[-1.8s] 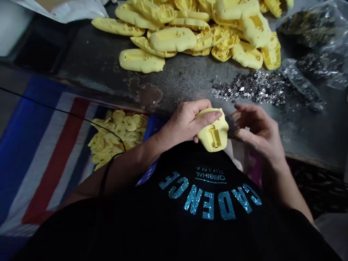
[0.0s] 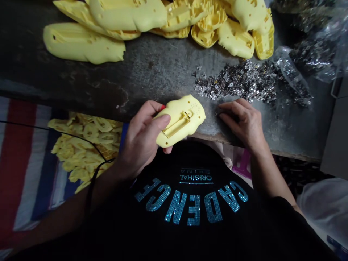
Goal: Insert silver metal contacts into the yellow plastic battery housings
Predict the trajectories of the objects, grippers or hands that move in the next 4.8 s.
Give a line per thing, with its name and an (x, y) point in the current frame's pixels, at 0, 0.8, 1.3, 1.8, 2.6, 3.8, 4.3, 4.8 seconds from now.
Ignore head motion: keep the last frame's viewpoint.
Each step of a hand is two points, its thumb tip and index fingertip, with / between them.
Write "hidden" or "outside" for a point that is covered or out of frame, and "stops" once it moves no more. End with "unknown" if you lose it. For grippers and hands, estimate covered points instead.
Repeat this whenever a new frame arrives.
yellow plastic battery housing: (181, 121) (198, 139) (202, 144) (202, 140) (216, 134) (150, 115) (151, 114) (170, 122)
small silver metal contact: (218, 109) (209, 134) (213, 139) (209, 137) hidden hidden hidden hidden
small silver metal contact: hidden hidden hidden hidden hidden (201, 93) (199, 107) (207, 137)
left hand: (175, 115)/(167, 116) (194, 133)/(192, 129) (196, 138)/(198, 134) (195, 133)/(196, 131) (216, 150)/(215, 140) (150, 120)/(143, 106) (155, 121)/(145, 106) (171, 130)/(168, 115)
right hand: (222, 114)/(218, 111) (215, 141)/(209, 140) (218, 145)/(212, 145) (217, 145)/(208, 145) (215, 140)/(221, 110) (204, 96)/(203, 99) (205, 110)/(201, 108) (212, 138)/(210, 138)

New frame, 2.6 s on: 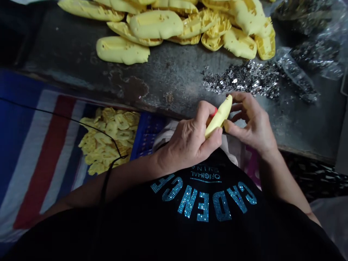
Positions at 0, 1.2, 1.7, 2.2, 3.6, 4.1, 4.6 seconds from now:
yellow plastic battery housing: (219, 117) (165, 103) (165, 100) (180, 108) (196, 126) (196, 126) (197, 123)
small silver metal contact: hidden (207, 89) (206, 101) (212, 128) (203, 119) stops
left hand: (219, 130)/(218, 120) (164, 106)/(159, 96) (168, 105)/(161, 95) (181, 114)/(178, 103) (194, 120)/(197, 116) unknown
right hand: (218, 125)/(224, 99) (210, 92)/(209, 95) (210, 103)/(207, 103) (217, 129)/(215, 130) (203, 120)/(206, 114) (200, 120)/(212, 114) (202, 122)/(208, 100)

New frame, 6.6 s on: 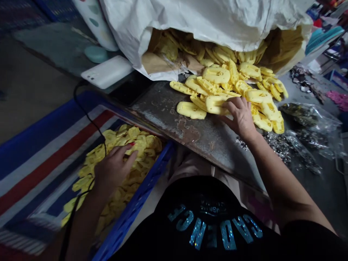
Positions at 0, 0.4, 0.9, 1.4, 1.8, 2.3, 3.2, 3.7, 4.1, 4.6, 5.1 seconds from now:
yellow plastic battery housing: (220, 105) (223, 161) (246, 167) (244, 165) (240, 163) (243, 166) (241, 168) (244, 169) (245, 170) (249, 174) (247, 174)
small silver metal contact: hidden hidden hidden hidden hidden (258, 160) (263, 174) (266, 177) (265, 180) (263, 176) (254, 172)
left hand: (143, 157)/(141, 148) (225, 163)/(222, 161) (248, 161)/(241, 168) (246, 161)/(239, 159) (244, 157)/(234, 156) (245, 159)/(236, 159) (241, 160)/(237, 161) (247, 162)/(237, 161) (247, 164)/(239, 162) (249, 169)/(240, 166) (246, 172)/(240, 169)
right hand: (222, 115)/(221, 109) (225, 177)/(223, 167) (274, 165)/(271, 163) (273, 164)/(270, 159) (282, 173)/(278, 171) (262, 162)/(261, 160) (267, 175)/(267, 173) (267, 180)/(268, 181) (268, 183)/(267, 181) (263, 182)/(263, 181) (256, 179)/(255, 178)

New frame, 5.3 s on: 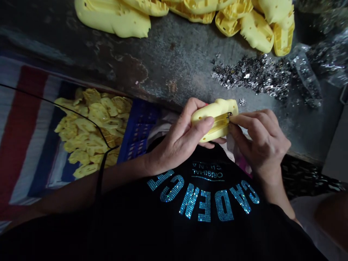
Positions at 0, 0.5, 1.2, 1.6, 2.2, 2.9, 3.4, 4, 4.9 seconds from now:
yellow plastic battery housing: (215, 120) (219, 125) (228, 114) (230, 119) (209, 101) (218, 123) (223, 127) (220, 132) (222, 132)
small silver metal contact: (229, 115) (232, 128) hidden hidden hidden hidden hidden hidden hidden
small silver metal contact: (255, 113) (255, 113) (255, 113) (255, 113) (255, 113) (255, 113) (253, 118) (241, 118) (241, 121)
left hand: (215, 118)/(211, 114) (221, 117)/(218, 115) (231, 115)/(227, 109) (243, 117)/(234, 114) (205, 112)/(211, 93) (226, 119)/(220, 99) (234, 121)/(229, 106) (229, 124)/(231, 107) (231, 121)/(231, 106)
right hand: (232, 125)/(228, 122) (246, 115)/(244, 119) (239, 120)/(243, 123) (242, 124)/(242, 112) (236, 131)/(234, 126) (262, 115)/(258, 116) (252, 122)/(253, 121) (244, 127)/(239, 124) (247, 129)/(242, 120)

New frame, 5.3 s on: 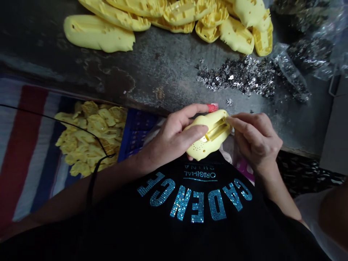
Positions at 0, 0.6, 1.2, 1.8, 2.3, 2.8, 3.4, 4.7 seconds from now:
yellow plastic battery housing: (208, 135) (213, 133) (224, 134) (213, 123) (174, 109) (174, 107) (176, 111) (195, 134)
small silver metal contact: hidden hidden hidden hidden hidden (229, 102) (213, 110) (210, 120)
left hand: (215, 125)/(217, 109) (222, 139)/(220, 106) (229, 151)/(231, 124) (205, 157)/(204, 102) (174, 151)/(179, 83) (149, 108)/(181, 87) (156, 114)/(179, 90) (176, 119)/(211, 113)
right hand: (235, 128)/(222, 121) (226, 127)/(225, 114) (237, 131)/(238, 120) (225, 127)/(229, 116) (207, 113)/(205, 104) (231, 107)/(230, 105) (215, 110)/(211, 109) (210, 123)/(211, 125)

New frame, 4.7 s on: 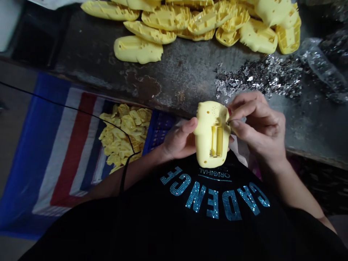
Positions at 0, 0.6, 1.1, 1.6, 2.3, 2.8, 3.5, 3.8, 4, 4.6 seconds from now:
yellow plastic battery housing: (212, 134) (213, 133) (214, 135) (216, 135) (219, 133) (251, 127) (241, 131) (233, 124) (227, 117) (205, 106)
small silver metal contact: (228, 121) (225, 126) (223, 126) (221, 127) hidden hidden hidden hidden hidden hidden
left hand: (197, 119)/(228, 115) (207, 108)/(234, 122) (214, 111)/(236, 128) (213, 110)/(236, 126) (220, 114)/(234, 126) (249, 151)/(244, 113) (241, 146)/(244, 127) (231, 140)/(233, 127) (224, 127)/(221, 123) (206, 99)/(206, 104)
right hand: (228, 124)/(229, 126) (225, 128)/(230, 130) (222, 127)/(226, 129) (220, 129)/(222, 130) (223, 132)/(221, 107) unknown

